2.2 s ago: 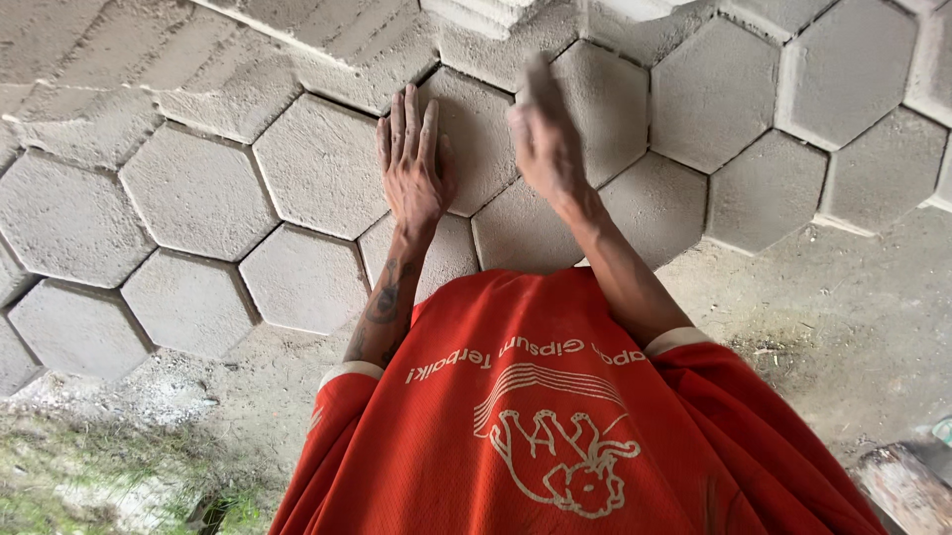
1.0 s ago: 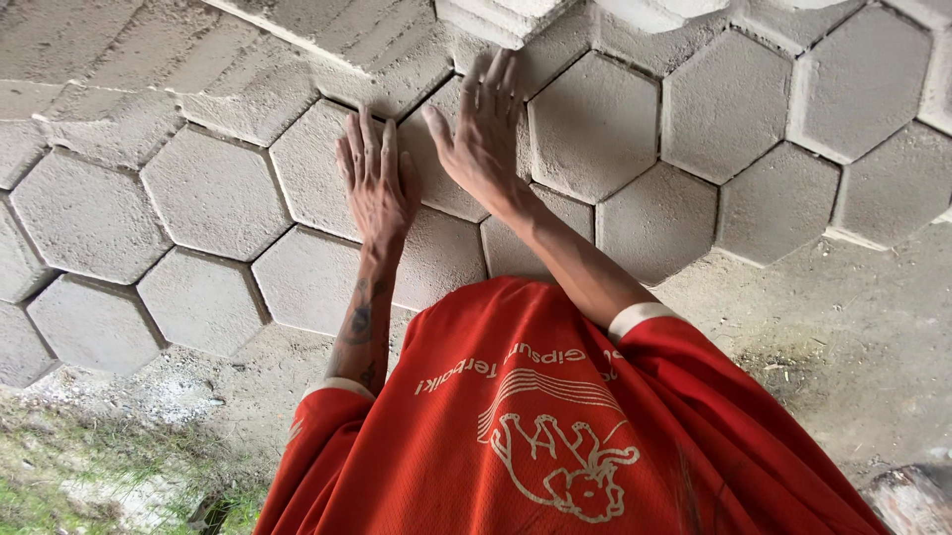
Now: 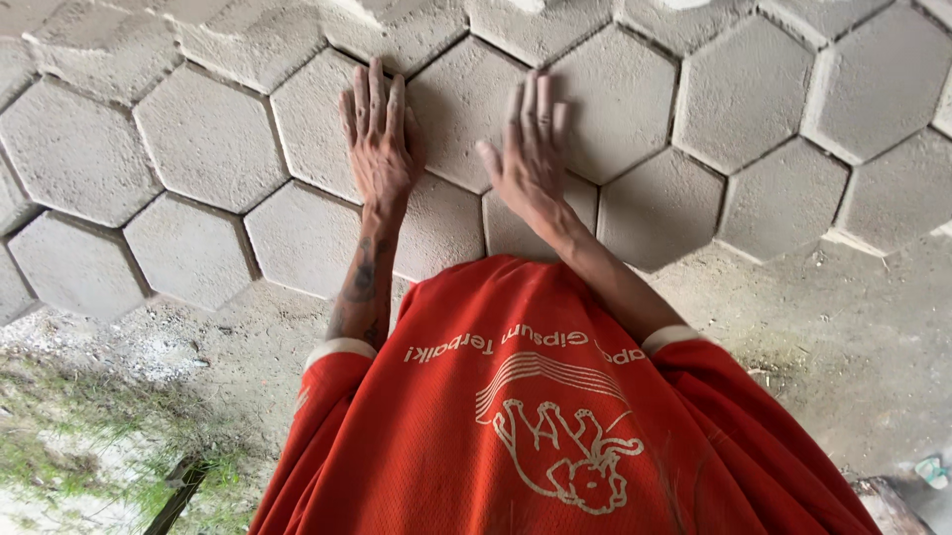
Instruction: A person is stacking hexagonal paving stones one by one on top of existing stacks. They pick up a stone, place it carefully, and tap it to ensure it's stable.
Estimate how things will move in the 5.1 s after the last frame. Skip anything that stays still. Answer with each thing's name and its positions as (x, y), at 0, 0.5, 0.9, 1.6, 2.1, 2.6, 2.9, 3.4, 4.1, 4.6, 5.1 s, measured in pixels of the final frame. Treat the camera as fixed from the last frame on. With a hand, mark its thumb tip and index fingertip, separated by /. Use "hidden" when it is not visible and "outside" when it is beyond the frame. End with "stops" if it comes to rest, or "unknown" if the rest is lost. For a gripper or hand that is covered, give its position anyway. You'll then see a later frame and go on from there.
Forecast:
left hand: (406, 109)/(398, 72) (404, 112)/(402, 77) (400, 124)/(392, 89) (383, 152)/(380, 110) (322, 127)/(312, 81) (327, 102)/(302, 55) (352, 91)/(326, 43) (347, 89)/(321, 42) (343, 88)/(320, 41) (299, 115)/(284, 71) (294, 160)/(278, 122)
right hand: (482, 138)/(517, 85) (476, 169)/(510, 124) (461, 184)/(491, 146) (516, 155)/(556, 129) (415, 181)/(418, 147) (409, 98)/(438, 56) (416, 41)/(467, 3) (416, 38)/outside (380, 62)/(373, 18) (427, 94)/(445, 55) (401, 156)/(432, 111)

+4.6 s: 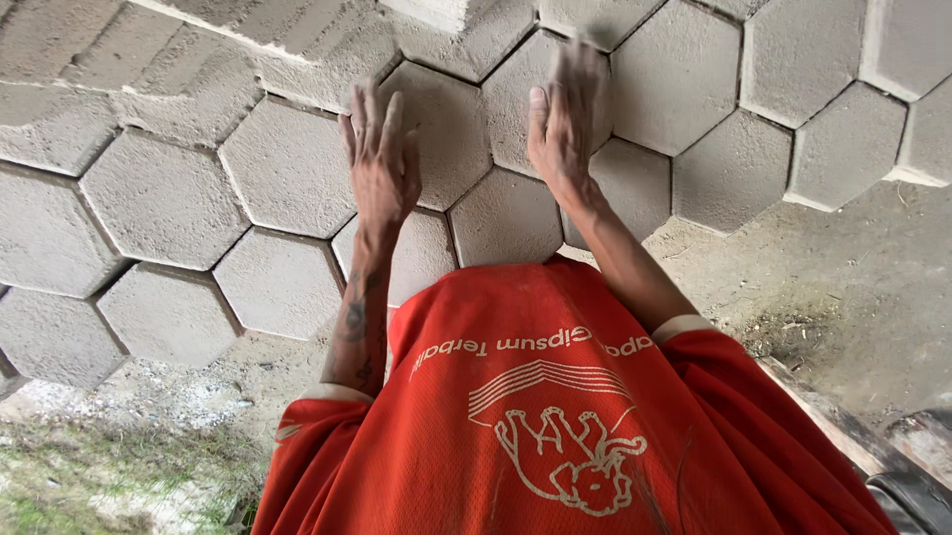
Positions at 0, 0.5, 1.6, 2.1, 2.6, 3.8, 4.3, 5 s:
left hand: (411, 133)/(397, 92) (405, 177)/(390, 143) (368, 205)/(358, 165) (339, 209)/(325, 165) (321, 154)/(312, 113) (265, 149)/(252, 107) (260, 153)/(242, 117) (264, 156)/(248, 119)
right hand: (533, 94)/(552, 54) (507, 158)/(536, 110) (430, 221)/(455, 182) (388, 229)/(408, 187) (387, 158)/(408, 116) (336, 60)/(357, 14) (345, 62)/(344, 17) (363, 127)/(352, 99)

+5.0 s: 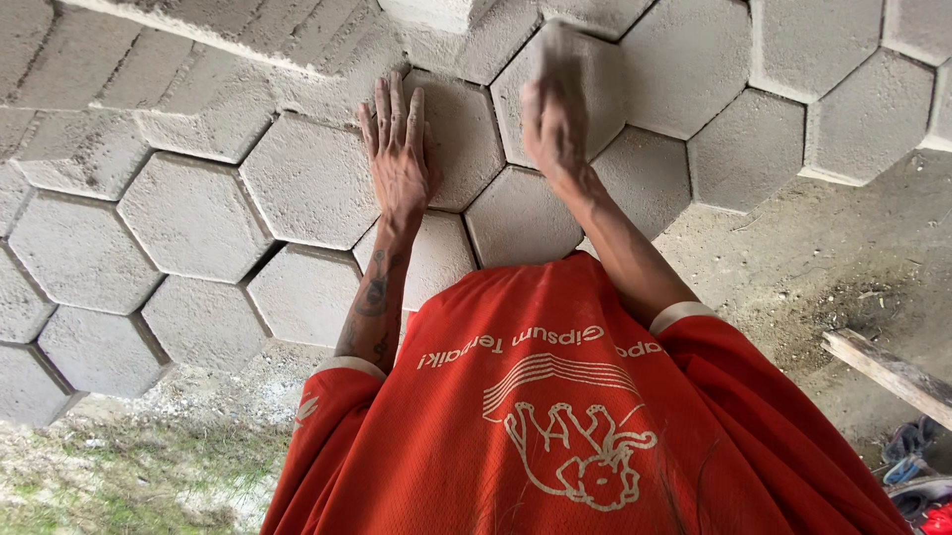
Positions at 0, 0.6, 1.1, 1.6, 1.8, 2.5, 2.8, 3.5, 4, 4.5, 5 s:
left hand: (425, 125)/(417, 86) (424, 124)/(418, 84) (424, 127)/(418, 89) (422, 137)/(420, 99) (413, 149)/(407, 107) (380, 200)/(370, 165) (372, 186)/(369, 148) (319, 139)/(298, 97) (293, 145)/(273, 107) stops
right hand: (537, 83)/(540, 50) (484, 145)/(515, 86) (470, 164)/(484, 105) (470, 196)/(502, 147) (474, 207)/(515, 171) (455, 192)/(505, 168) (411, 180)/(436, 136) (377, 73)/(429, 30) (343, 75)/(366, 27) (351, 71)/(347, 31) (370, 96)/(380, 52)

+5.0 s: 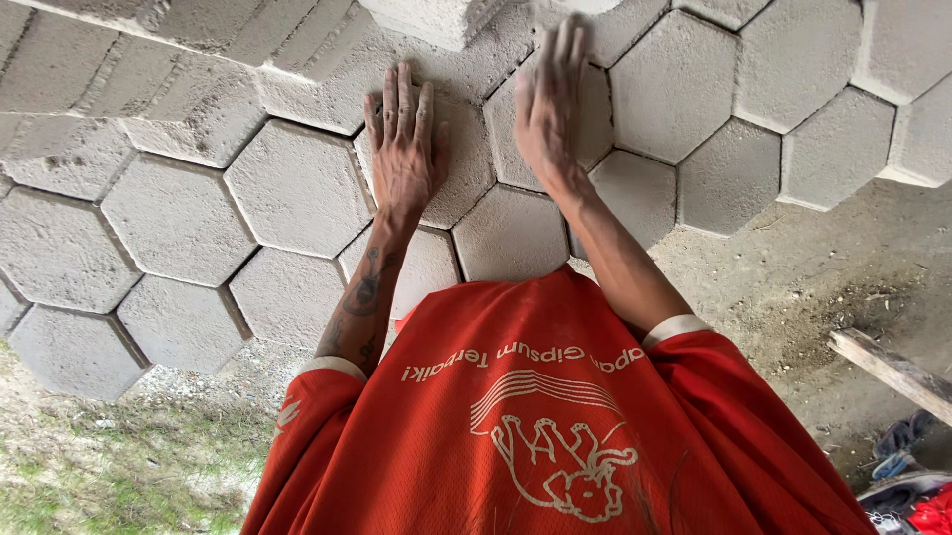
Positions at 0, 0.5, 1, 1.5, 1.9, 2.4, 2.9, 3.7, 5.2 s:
left hand: (444, 123)/(428, 81) (438, 124)/(427, 83) (435, 123)/(428, 82) (411, 163)/(405, 125) (396, 208)/(378, 174) (393, 205)/(377, 172) (384, 211)/(364, 181) (375, 216)/(357, 184) (290, 168)/(261, 132)
right hand: (520, 78)/(543, 33) (483, 73)/(484, 52) (521, 108)/(517, 89) (512, 137)/(538, 94) (476, 173)/(506, 127) (484, 201)/(496, 173) (471, 219)/(498, 185) (435, 190)/(454, 156) (332, 91)/(334, 53)

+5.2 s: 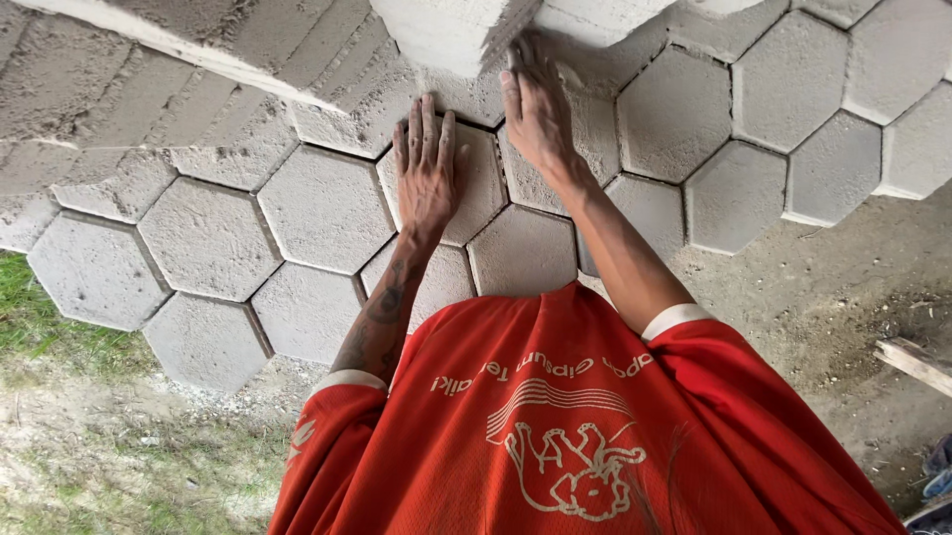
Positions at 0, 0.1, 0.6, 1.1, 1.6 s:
right hand: (512, 77)/(516, 43) (520, 70)/(519, 39) (527, 99)/(546, 59) (517, 114)/(510, 88) (556, 145)/(574, 107)

